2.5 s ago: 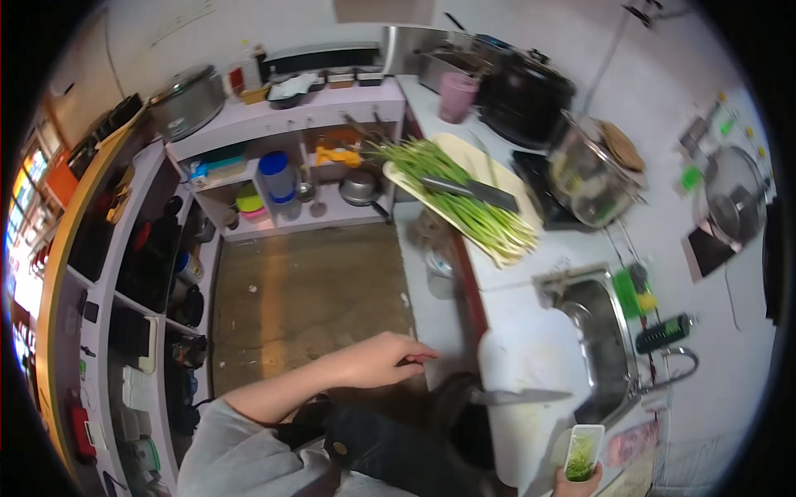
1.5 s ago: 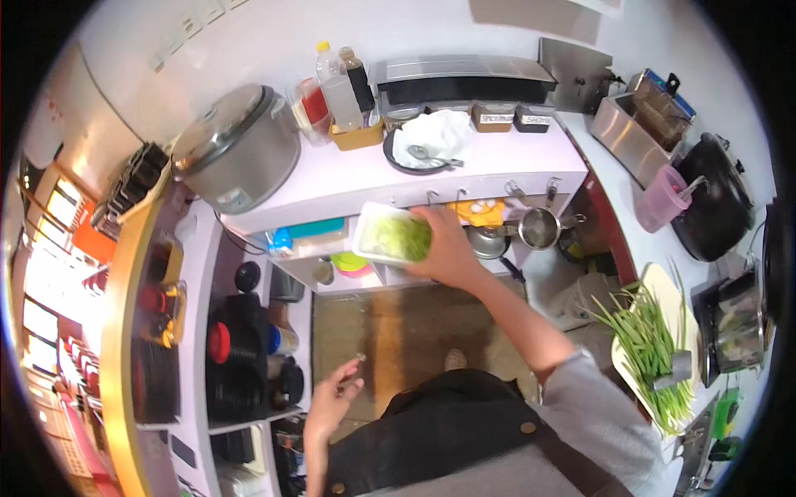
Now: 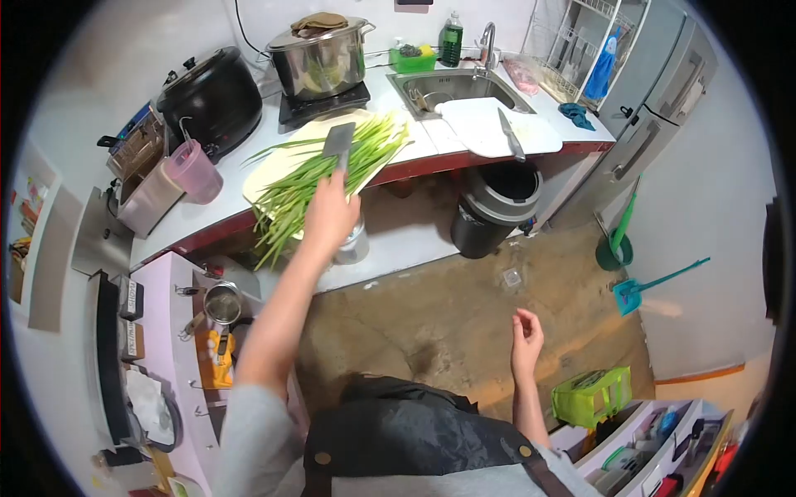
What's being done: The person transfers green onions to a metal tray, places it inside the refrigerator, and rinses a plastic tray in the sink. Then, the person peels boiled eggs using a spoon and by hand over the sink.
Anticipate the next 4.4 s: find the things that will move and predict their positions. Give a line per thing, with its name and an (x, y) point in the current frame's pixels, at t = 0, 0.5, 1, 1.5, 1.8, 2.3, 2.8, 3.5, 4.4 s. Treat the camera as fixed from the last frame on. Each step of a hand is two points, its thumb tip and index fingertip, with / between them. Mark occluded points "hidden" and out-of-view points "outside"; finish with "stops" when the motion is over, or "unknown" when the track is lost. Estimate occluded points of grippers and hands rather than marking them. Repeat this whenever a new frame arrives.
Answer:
dark-bladed cleaver: (337, 152) (317, 151) (245, 195) (260, 181) (267, 175) stops
cream plastic tray: (316, 166) (316, 166) (333, 183) (365, 171) (417, 167) (538, 170) (583, 151) (513, 89) (503, 167)
bunch of green onions: (321, 176) (321, 176) (336, 189) (377, 190) (424, 187) (550, 168) (578, 149) (494, 101) (494, 179)
left hand: (352, 195)/(342, 177) (292, 162)/(295, 137) (227, 228)/(226, 206) (249, 212)/(249, 190) (258, 211)/(255, 188) (585, 181)/(604, 174) (613, 141)/(606, 127) (495, 77)/(487, 78) (520, 198)/(512, 201)
right hand: (517, 318)/(517, 313) (426, 247)/(423, 242) (354, 198)/(348, 193) (396, 210)/(392, 197) (435, 207)/(435, 193) (554, 204)/(553, 191) (605, 179)/(598, 168) (600, 55)/(593, 51) (602, 18)/(602, 11)

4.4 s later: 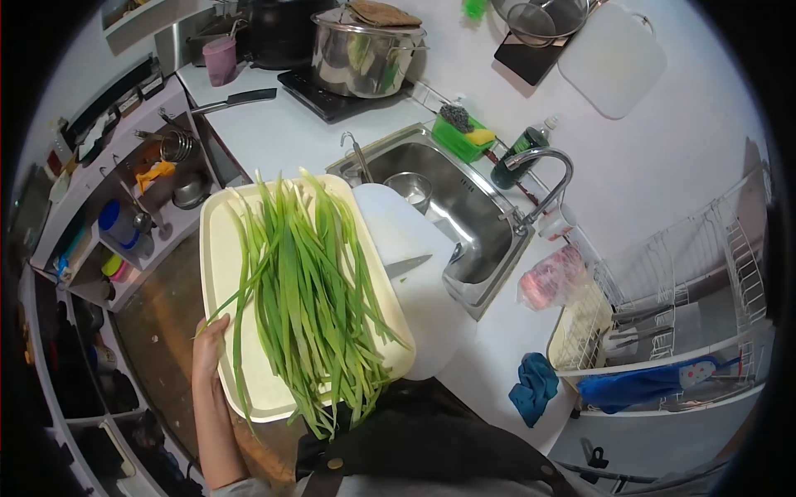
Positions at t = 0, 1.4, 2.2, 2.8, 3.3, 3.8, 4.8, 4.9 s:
cream plastic tray: (302, 296) (371, 257) (363, 258) stops
bunch of green onions: (306, 298) (374, 259) (382, 260) (370, 261) (536, 347) (484, 381) (544, 456) (564, 475)
metal tray: hidden (481, 370) (484, 346) (484, 346) (484, 346) (484, 346) (526, 385) (558, 397)
left hand: (225, 317)/(229, 312) (358, 170)/(360, 163) (378, 195)/(354, 208) (377, 216)/(376, 224) (555, 296)/(539, 285) (500, 343)/(499, 295) (408, 372)/(437, 382) (450, 353)/(456, 354)
right hand: (739, 320)/(749, 312) (502, 452)/(510, 449) (428, 283)/(443, 281) (387, 224)/(376, 242) (545, 315)/(539, 295) (502, 363)/(521, 359) (550, 455)/(544, 452) (584, 460)/(577, 441)

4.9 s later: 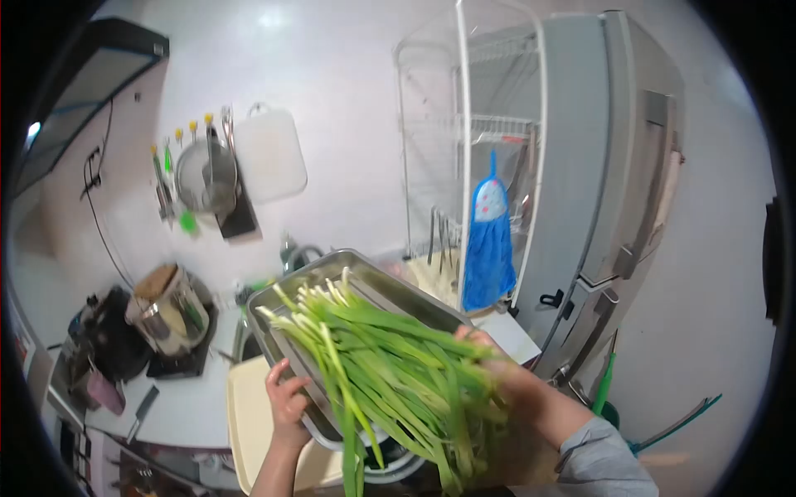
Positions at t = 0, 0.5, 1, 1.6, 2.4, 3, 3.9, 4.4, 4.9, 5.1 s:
cream plastic tray: (264, 429) (264, 429) (264, 429) (264, 429) (264, 429) (297, 422) (371, 389) (320, 366) (317, 374) (323, 382)
bunch of green onions: (392, 373) outside outside outside hidden hidden hidden hidden hidden hidden
metal tray: (367, 354) outside outside (468, 25) hidden hidden hidden hidden hidden hidden
left hand: (317, 399)/(310, 396) (265, 11)/outside outside (433, 18)/outside (370, 164)/(388, 120) (273, 484)/(272, 480) (328, 311)/(330, 303) (306, 316)/(315, 317) (305, 325)/(305, 329) (307, 328)/(308, 331)
right hand: (456, 341)/(443, 342) (522, 283)/(482, 290) (570, 332)/(554, 333) (558, 334)/(551, 330) (507, 357)/(499, 369) (326, 465)/(324, 458) (450, 413)/(443, 404) (356, 372)/(354, 360) (317, 373)/(325, 352) (357, 393)/(361, 380)

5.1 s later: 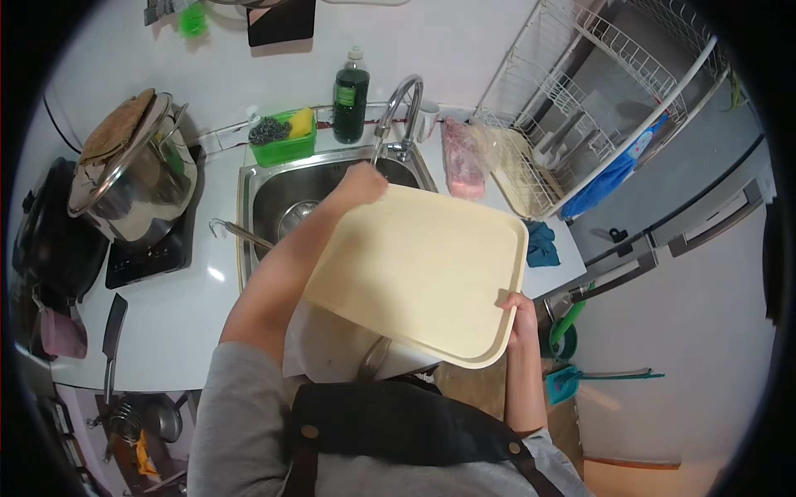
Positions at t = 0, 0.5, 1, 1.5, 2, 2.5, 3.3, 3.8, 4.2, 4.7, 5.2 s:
cream plastic tray: (419, 273) (441, 236) (484, 226) (540, 254) (301, 346) (181, 365) (170, 367) stops
white cutting board: (346, 345) (346, 345) (346, 345) (346, 345) (346, 345) (346, 345) (346, 345) (390, 301) (369, 312) (220, 364) (187, 352)
pointed steel chef's knife: (374, 357) (374, 357) (374, 357) (374, 357) (374, 357) (374, 357) (374, 357) (408, 303) (377, 319) (170, 378) (159, 356)
left hand: (386, 189)/(381, 193) (421, 148)/(427, 149) (411, 203)/(397, 188) (356, 206)/(354, 200) (173, 379)/(180, 372) (156, 442)/(156, 436) (378, 169)/(382, 170) (392, 344)/(391, 320) (360, 362)/(366, 328) (171, 434)/(160, 396) (162, 403)/(154, 375)
right hand: (504, 303)/(488, 280) (520, 257)/(506, 229) (560, 261)/(556, 229) (630, 296)/(612, 277) (407, 343)/(389, 338) (374, 162)/(369, 161) (409, 179)/(398, 178) (488, 324)/(477, 324) (487, 335)/(480, 313) (269, 344)/(256, 321) (289, 241)/(291, 253)

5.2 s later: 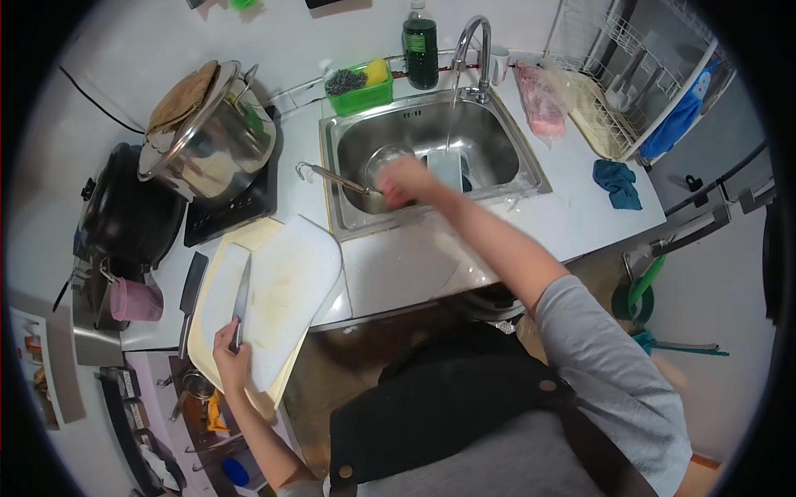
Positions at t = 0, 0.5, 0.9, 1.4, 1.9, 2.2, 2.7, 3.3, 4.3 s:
wire strainer with wooden handle: (387, 166) (387, 166) (387, 166) (387, 166) (387, 166) (397, 168) (406, 152) (424, 117) (424, 117)
white boiled egg: hidden hidden hidden hidden hidden hidden (403, 188) (402, 183) (467, 143)
left hand: (242, 348)/(235, 320) (401, 165)/(404, 156) (408, 156)/(393, 152) (447, 169)/(448, 163) (404, 175)/(405, 174) (406, 180)/(398, 189) (409, 171)/(405, 183) (408, 164)/(411, 178) (451, 160)/(447, 159)
right hand: (380, 175)/(382, 187) (422, 110)/(427, 124) (436, 111)/(436, 120) (434, 123)/(436, 127) (437, 126)/(438, 130) (434, 130)/(433, 135) (432, 138)/(431, 143) (428, 137)/(425, 141) (461, 150)/(461, 140)

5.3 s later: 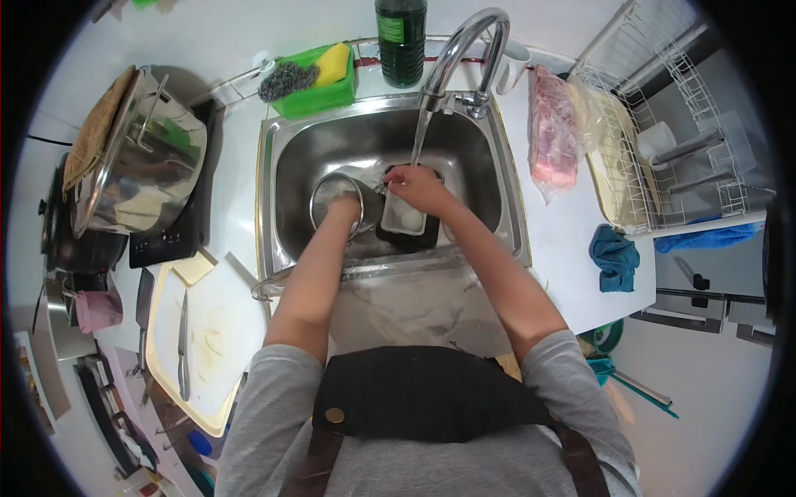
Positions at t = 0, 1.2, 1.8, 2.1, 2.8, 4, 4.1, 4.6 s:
white boiled egg: hidden (328, 217) (372, 200) (422, 191) hidden hidden hidden hidden
lower refrigerator door: hidden hidden hidden hidden hidden (691, 320) (697, 325) (690, 363)
left hand: (352, 212)/(352, 207) (346, 214)/(345, 198) (393, 197)/(400, 171) (422, 211)/(425, 181) (414, 190)/(413, 187) (545, 286)/(546, 291) (595, 336)/(600, 327) (645, 385)/(655, 375)
right hand: (391, 188)/(388, 181) (386, 185)/(381, 181) (401, 167)/(399, 168) (425, 190)/(419, 183) (402, 155)/(412, 162) (699, 324)/(703, 317) (703, 318)/(704, 313) (692, 374)/(695, 371)

